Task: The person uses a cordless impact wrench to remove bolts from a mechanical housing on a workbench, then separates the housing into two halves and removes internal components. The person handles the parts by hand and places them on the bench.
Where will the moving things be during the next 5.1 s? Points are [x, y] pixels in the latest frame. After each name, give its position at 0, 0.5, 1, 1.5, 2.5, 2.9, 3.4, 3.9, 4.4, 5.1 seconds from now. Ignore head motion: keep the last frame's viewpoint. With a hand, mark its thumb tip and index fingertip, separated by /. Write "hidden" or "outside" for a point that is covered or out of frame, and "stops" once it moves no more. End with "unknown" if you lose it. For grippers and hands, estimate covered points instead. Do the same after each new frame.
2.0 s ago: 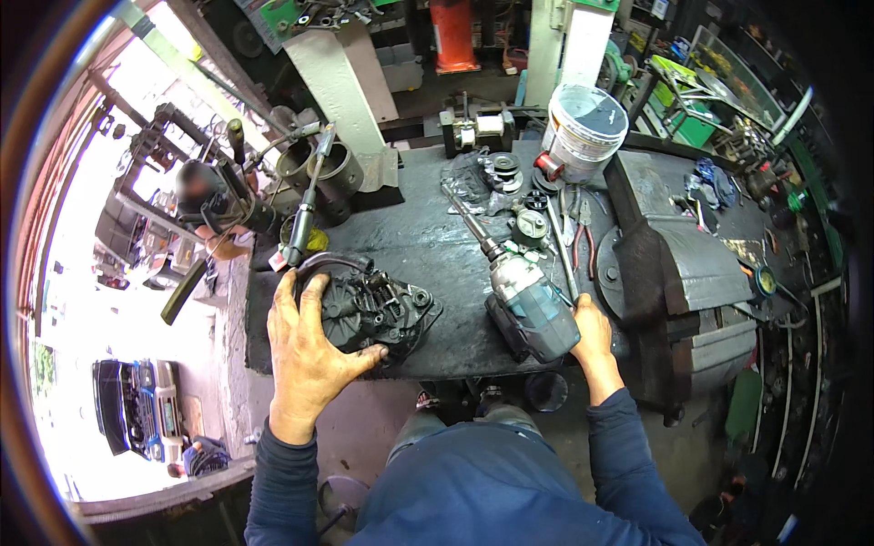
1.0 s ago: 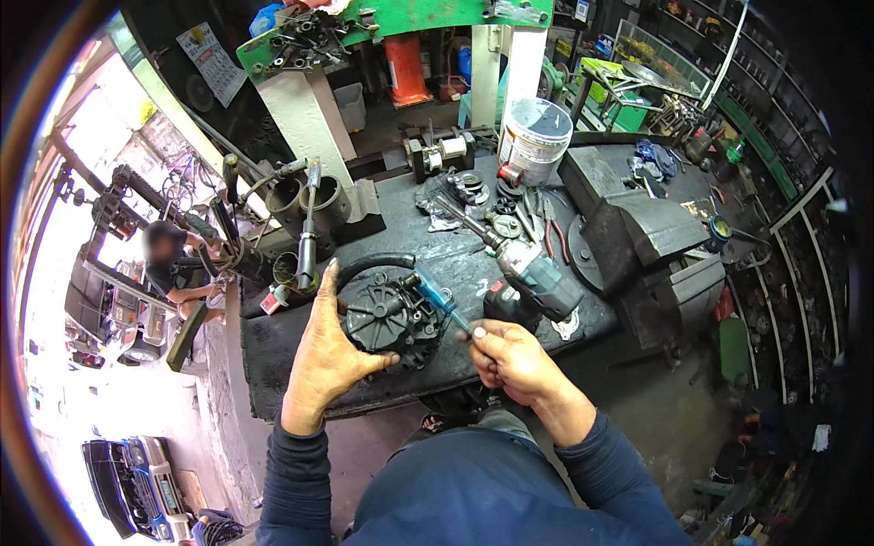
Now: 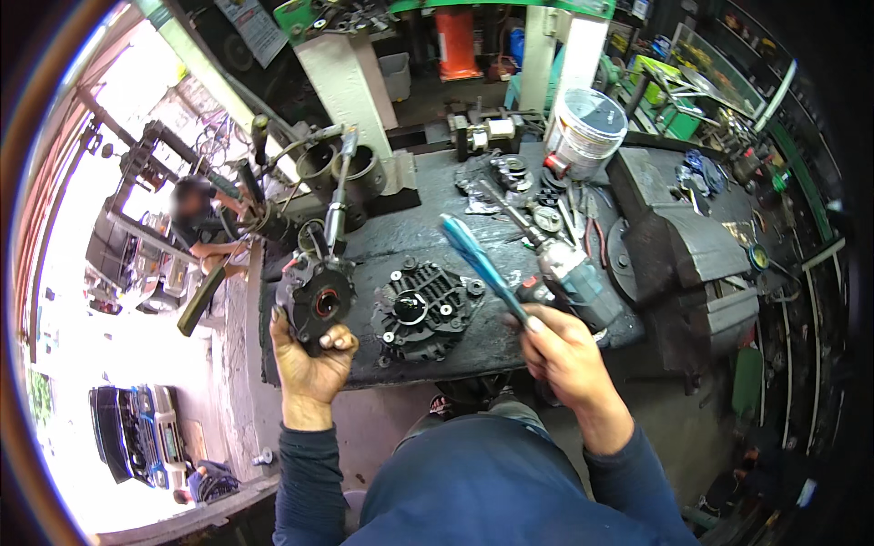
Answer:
round pump cover with hose: [318, 300] [300, 336] [302, 336] [324, 347] [303, 364] stops
blue-handled screwdriver: [481, 266] [504, 346] [540, 386] [609, 364] [594, 230] [585, 238] stops
dirty grey rag: [477, 187] [477, 187] [477, 187] [477, 187] [477, 187] [477, 187] [491, 144] [333, 347] [422, 291] [415, 296]
left hand: [265, 312]/[315, 290] [275, 342]/[318, 346] [277, 340]/[298, 353] [292, 338]/[289, 335] [306, 434]/[311, 430] [377, 495]/[381, 499] [318, 464]/[318, 453] [268, 387]/[306, 325] [422, 322]/[404, 270] [384, 299]/[394, 284]
right hand: [525, 318]/[501, 321] [563, 387]/[544, 389] [579, 416]/[567, 416] [626, 382]/[614, 384] [601, 244]/[601, 238] [520, 198]/[515, 190] [517, 126]/[499, 119] [521, 395]/[487, 302] [534, 421]/[530, 387] [532, 406]/[529, 374]

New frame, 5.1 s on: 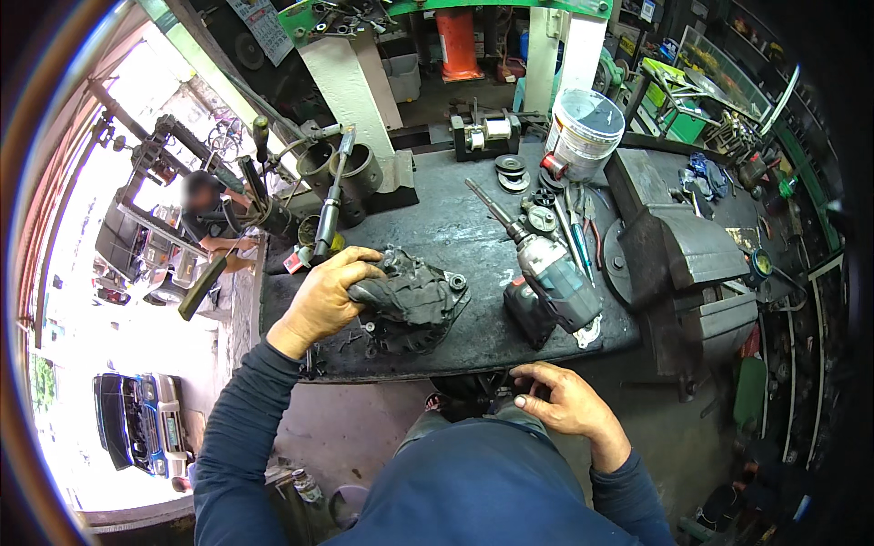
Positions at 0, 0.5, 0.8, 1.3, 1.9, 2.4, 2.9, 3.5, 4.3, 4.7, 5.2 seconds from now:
dirty grey rag: [403, 289] [371, 243] [407, 281] [395, 293] [320, 286] [380, 308] [414, 236] [439, 296] [308, 309] [301, 309] [299, 318]
left hand: [372, 291]/[381, 277] [369, 276]/[383, 261] [378, 341]/[410, 320] [405, 306]/[395, 290] [298, 247]/[306, 268] [388, 354]/[378, 316] [421, 294]/[395, 259] [414, 352]/[405, 306] [281, 307]/[287, 316] [311, 314]/[293, 306] [414, 384]/[352, 303]
right hand: [515, 404]/[514, 372] [517, 397]/[515, 369] [521, 396]/[520, 370] [522, 387]/[522, 363] [527, 389]/[527, 366] [507, 389]/[509, 367] [508, 380]/[508, 355] [529, 383]/[525, 362] [494, 382]/[492, 362] [493, 335]/[500, 322] [493, 286]/[481, 293]

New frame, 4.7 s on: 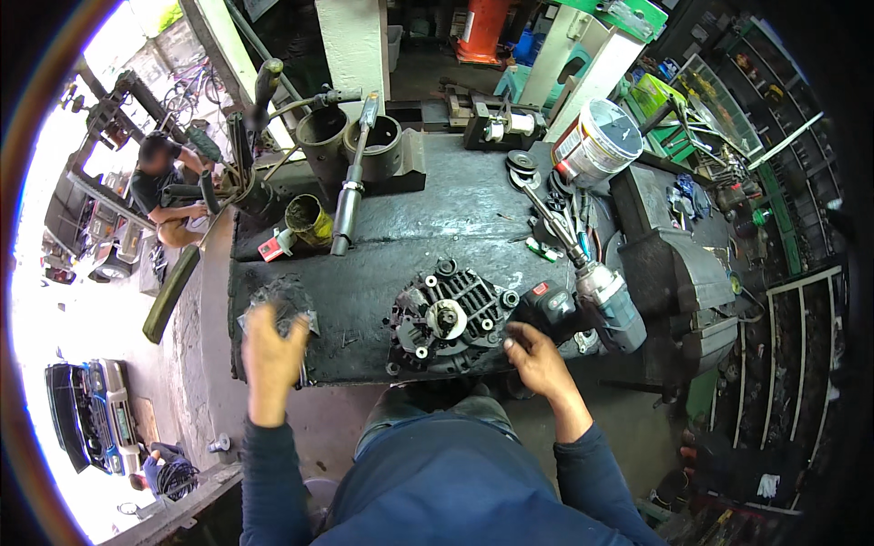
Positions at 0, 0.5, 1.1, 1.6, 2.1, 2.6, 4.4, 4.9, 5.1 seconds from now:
black alternator with pulley: [451, 321] [451, 322] [447, 320] [426, 309] [482, 361] [453, 356] [411, 319] [428, 320] [433, 319]
small silver flange plate: [587, 341] [587, 341] [587, 341] [587, 341] hidden hidden [573, 337] [573, 329] [585, 329]
left hand: [300, 316]/[275, 304] [434, 398]/[371, 312] [446, 379]/[379, 308] [443, 375]/[373, 291] [464, 398]/[461, 352] [401, 344]/[462, 362] [311, 249]/[325, 252] [297, 269]/[309, 271] [306, 353]/[308, 354]
right hand: [505, 341]/[508, 326] [509, 291]/[491, 296] [481, 300]/[478, 276] [489, 290]/[486, 259] [555, 340]/[551, 344] [463, 300]/[512, 307] [596, 346]/[600, 337] [587, 322]/[586, 300] [562, 368]/[573, 299]

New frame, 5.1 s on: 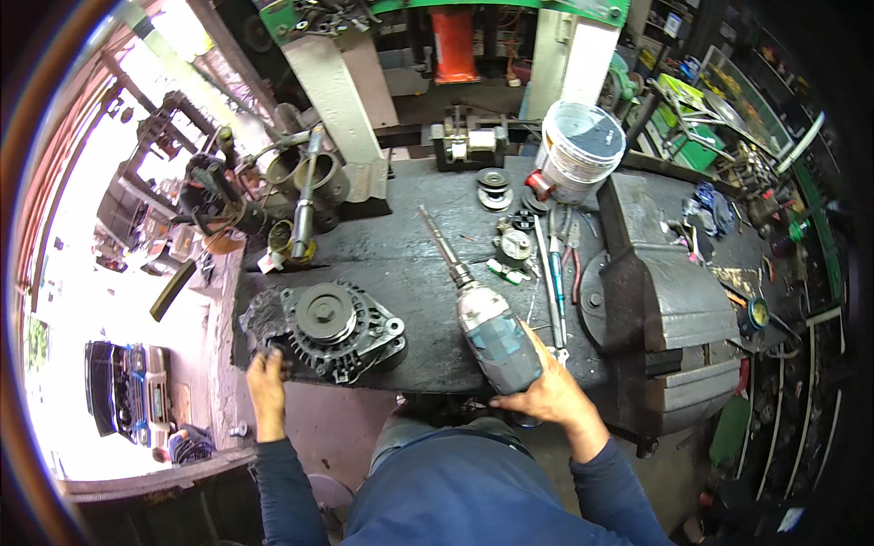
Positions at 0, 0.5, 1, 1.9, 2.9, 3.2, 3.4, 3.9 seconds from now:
cordless impact wrench: [496, 337] [504, 333] [383, 418] [257, 311] [253, 308] [259, 300] [265, 289] [317, 205]
left hand: [274, 349]/[279, 351] [295, 424]/[285, 415] [304, 455]/[304, 454] [293, 431]/[288, 422] [357, 371]/[304, 324] stops
right hand: [497, 399]/[514, 325] [499, 340]/[509, 310] [491, 427]/[488, 371] [357, 357]/[365, 318] [367, 352]/[357, 297] [374, 346]/[360, 285] [380, 336]/[363, 277] [423, 284]/[409, 220]

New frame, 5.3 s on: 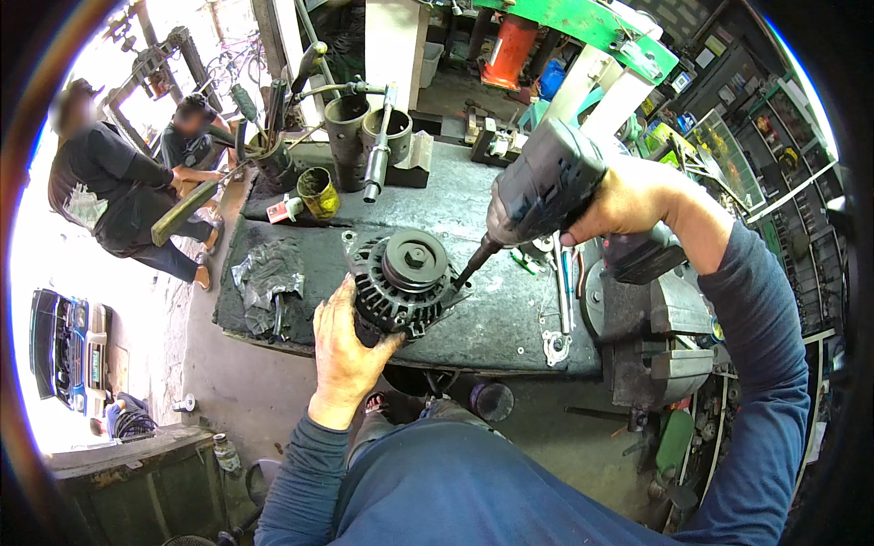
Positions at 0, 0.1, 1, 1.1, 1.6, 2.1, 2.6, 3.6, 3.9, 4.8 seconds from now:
black alternator with pulley: [406, 281] [406, 279] [404, 279] [404, 280] [404, 283] [409, 281] [410, 281] [404, 285] [396, 292] [396, 296]
cordless impact wrench: [546, 187] [547, 185] [564, 114] [528, 108] [436, 134] [439, 133] [440, 126] [534, 107] [533, 111] [509, 117]
left hand: [397, 338]/[350, 279] [397, 339]/[349, 280] [400, 336]/[352, 278] [401, 337]/[350, 277] [407, 334]/[356, 276] [415, 333]/[364, 273] [418, 333]/[364, 274] [394, 350]/[343, 291] [392, 358]/[329, 298] [387, 363]/[333, 299]
right hand: [568, 246]/[543, 213] [569, 249]/[544, 212] [577, 186]/[566, 169] [544, 179]/[543, 170] [468, 203]/[466, 185] [476, 204]/[451, 175] [476, 193]/[465, 165] [545, 170]/[521, 143] [534, 182]/[524, 169] [505, 184]/[476, 167]

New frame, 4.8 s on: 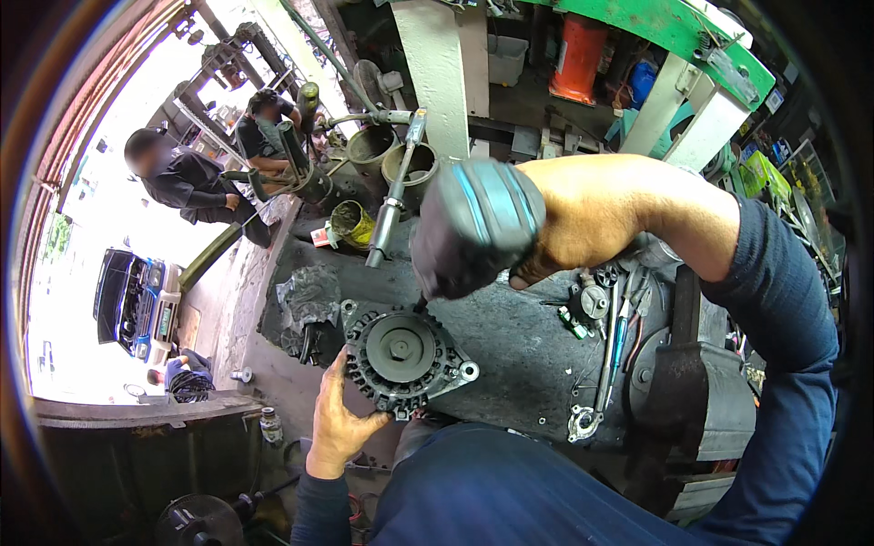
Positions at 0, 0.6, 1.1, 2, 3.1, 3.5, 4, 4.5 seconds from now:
cordless impact wrench: [475, 225] [447, 214] [453, 199] [588, 169] [570, 181] stops
long thin bolt: hidden hidden hidden hidden [432, 292] [434, 291] [516, 379] hidden
left hand: [390, 416]/[345, 350] [398, 406]/[352, 341] [399, 403]/[351, 340] [389, 415]/[344, 349] [355, 330]/[354, 313] [360, 316]/[360, 305] [359, 392]/[359, 376] [391, 404]/[391, 390]
right hand: [507, 284]/[478, 252] [519, 265]/[470, 236] [515, 250]/[474, 225] [559, 196]/[569, 167] [433, 295]/[434, 277] [437, 283]/[438, 259] [543, 340]/[531, 342] [470, 363]/[479, 332]

